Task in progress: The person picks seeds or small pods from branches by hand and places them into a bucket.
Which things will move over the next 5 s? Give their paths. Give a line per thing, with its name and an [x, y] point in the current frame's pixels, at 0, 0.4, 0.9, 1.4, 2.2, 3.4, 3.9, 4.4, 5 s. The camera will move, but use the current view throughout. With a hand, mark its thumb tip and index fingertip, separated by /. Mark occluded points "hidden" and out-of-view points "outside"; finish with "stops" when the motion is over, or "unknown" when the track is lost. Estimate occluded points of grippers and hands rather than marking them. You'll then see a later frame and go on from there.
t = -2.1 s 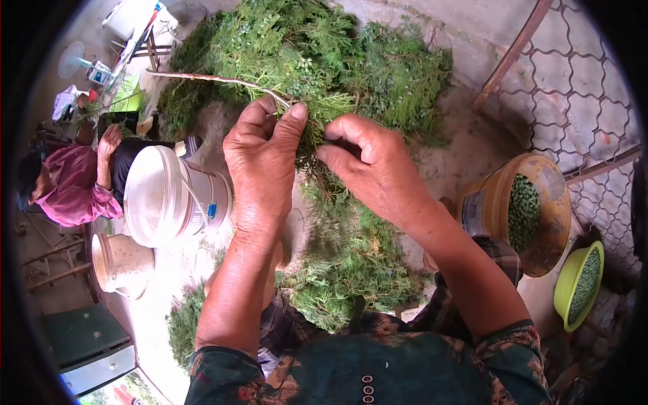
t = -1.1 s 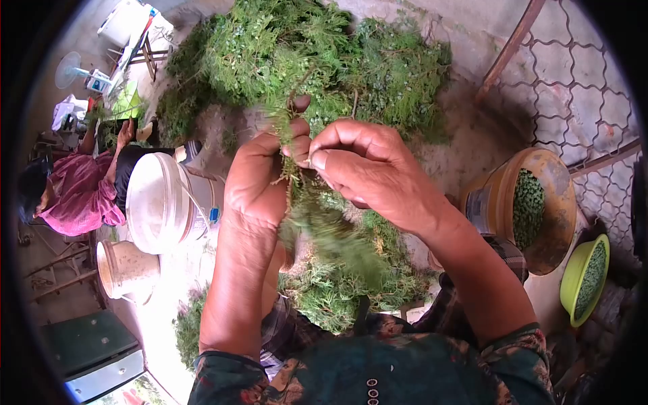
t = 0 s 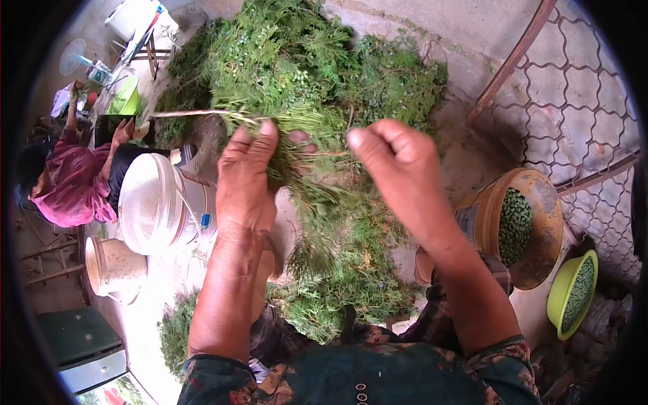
green cypress branch: [289, 152] [285, 164] [290, 143] [310, 154] [319, 152] [274, 177] [271, 123] [229, 141] [207, 154]
left hand: [269, 124]/[276, 125] [244, 129]/[252, 128] [264, 127]/[279, 124] [311, 139]/[316, 149] [323, 159]/[325, 158] [250, 134]/[261, 131] [285, 150]/[277, 140] [268, 143]/[253, 135] [250, 157]/[230, 150]
right hand: [354, 138]/[366, 157] [346, 163]/[352, 173] [325, 178]/[327, 166] [332, 155]/[340, 146] [335, 152]/[338, 144] [314, 178]/[307, 163] [312, 144]/[303, 125] [256, 170]/[258, 157] [256, 161]/[260, 157]

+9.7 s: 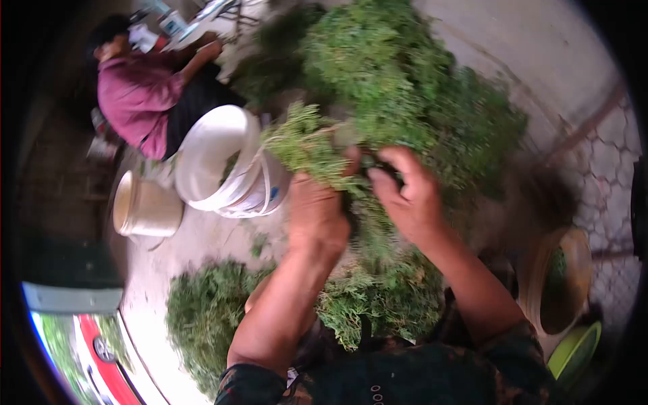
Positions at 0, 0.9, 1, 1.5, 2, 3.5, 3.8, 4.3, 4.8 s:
green cypress branch: [332, 164] [332, 125] [340, 130] [271, 166] hidden [364, 123] [364, 123] [348, 142] [333, 126]
left hand: [349, 153]/[344, 147] [349, 153]/[343, 153] [348, 158]/[349, 148] [278, 148]/[296, 134] [285, 150]/[295, 141] [383, 158]/[372, 147] [382, 156]/[376, 146] [333, 164]/[353, 163] [331, 162]/[339, 151]
right hand: [380, 175]/[387, 157] [400, 153]/[396, 139] [402, 151]/[395, 141] [353, 162]/[335, 166] [319, 188]/[335, 177] [386, 185]/[379, 168] [394, 181]/[390, 162] [383, 168]/[380, 186] [380, 173]/[374, 168]

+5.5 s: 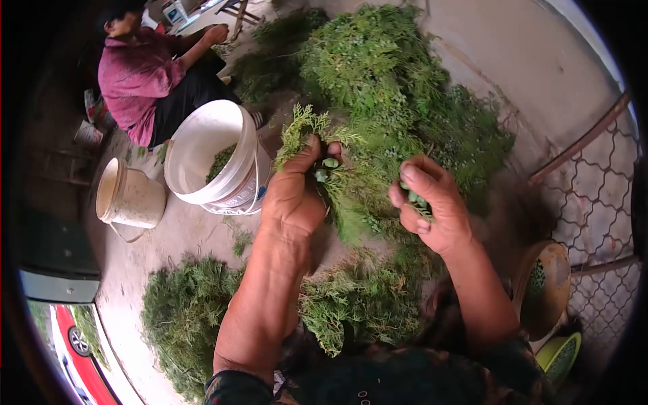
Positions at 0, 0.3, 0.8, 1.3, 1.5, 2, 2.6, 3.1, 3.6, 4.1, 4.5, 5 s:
green cypress branch: [329, 162] [365, 165] [349, 158] [368, 132] [352, 132] hidden hidden [331, 138] [400, 177] [457, 180] [478, 187] [487, 190]
handful of green seed pods: [418, 200] [420, 187] [448, 209] [447, 194] [417, 181] hidden hidden hidden [455, 195] [499, 210] [507, 216] [504, 219]
left hand: [312, 140]/[314, 137] [349, 151]/[362, 138] [342, 153]/[353, 137] [387, 162]/[391, 155] [377, 169]/[375, 163] [357, 147]/[358, 142] [310, 163]/[327, 158] [340, 168]/[352, 163] [376, 166]/[383, 151] [455, 167]/[452, 162] [492, 184]/[481, 178] [499, 217]/[493, 202]
right hand: [415, 170]/[407, 172] [395, 183]/[395, 168] [444, 180]/[427, 179] [445, 172]/[419, 167] [416, 170]/[398, 160] [359, 169]/[352, 170] [365, 166]/[360, 157] [367, 184]/[362, 170] [457, 173]/[446, 164] [507, 183]/[492, 182] [517, 194]/[508, 190] [521, 189]/[511, 189]

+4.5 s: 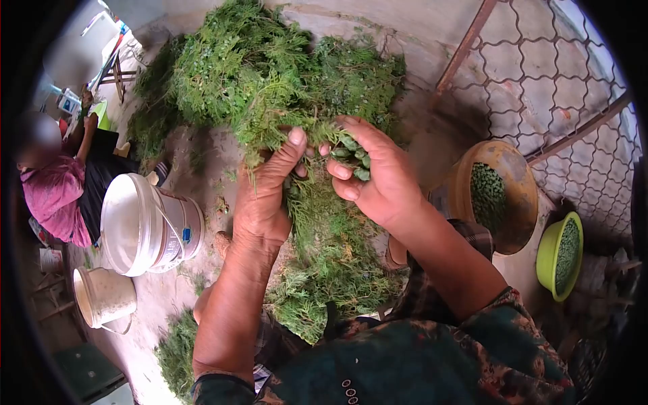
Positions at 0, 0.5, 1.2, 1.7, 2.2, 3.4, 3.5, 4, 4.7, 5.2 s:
green cypress branch: [289, 147] [303, 143] [282, 166] [290, 144] [261, 138] [197, 148] [187, 169] [192, 171] [191, 174] [193, 187]
handful of green seed pods: [352, 156] [349, 161] [547, 145] hidden hidden hidden hidden hidden hidden hidden
left hand: [300, 135]/[295, 133] [336, 164]/[328, 149] [263, 138]/[280, 137] [291, 158]/[292, 147] [292, 153]/[295, 145] [233, 185]/[226, 176] [220, 203]/[214, 196] [212, 205]/[220, 194] [215, 205]/[212, 203] [213, 221]/[213, 219]
right hand: [353, 123]/[338, 126] [351, 115]/[344, 121] [566, 127]/[556, 128] [391, 149]/[393, 138] [303, 156]/[307, 140] [264, 172]/[265, 147] [251, 198]/[249, 170] [241, 205]/[235, 189] [232, 198]/[238, 180] [234, 204]/[226, 192]

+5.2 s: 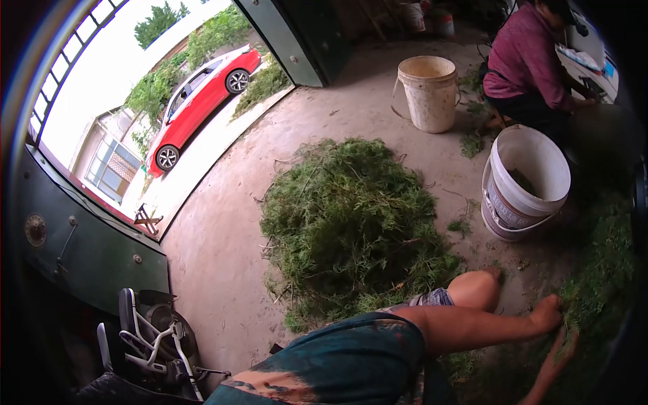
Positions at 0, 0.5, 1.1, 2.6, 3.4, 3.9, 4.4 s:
green cypress branch: [582, 299] [584, 303] [579, 305] [577, 296] [572, 307] [578, 289] [596, 291]
left hand: [559, 314]/[558, 311] [558, 322]/[559, 315] [560, 316]/[558, 315] [560, 293]/[567, 292] [582, 296]/[579, 284] [587, 285]/[587, 278] [589, 309]/[591, 300]
right hand: [563, 332]/[569, 322] [561, 338]/[569, 326] [563, 335]/[568, 327] [561, 321]/[568, 312] [586, 349]/[586, 338] [581, 356]/[575, 357] [570, 358]/[563, 359]

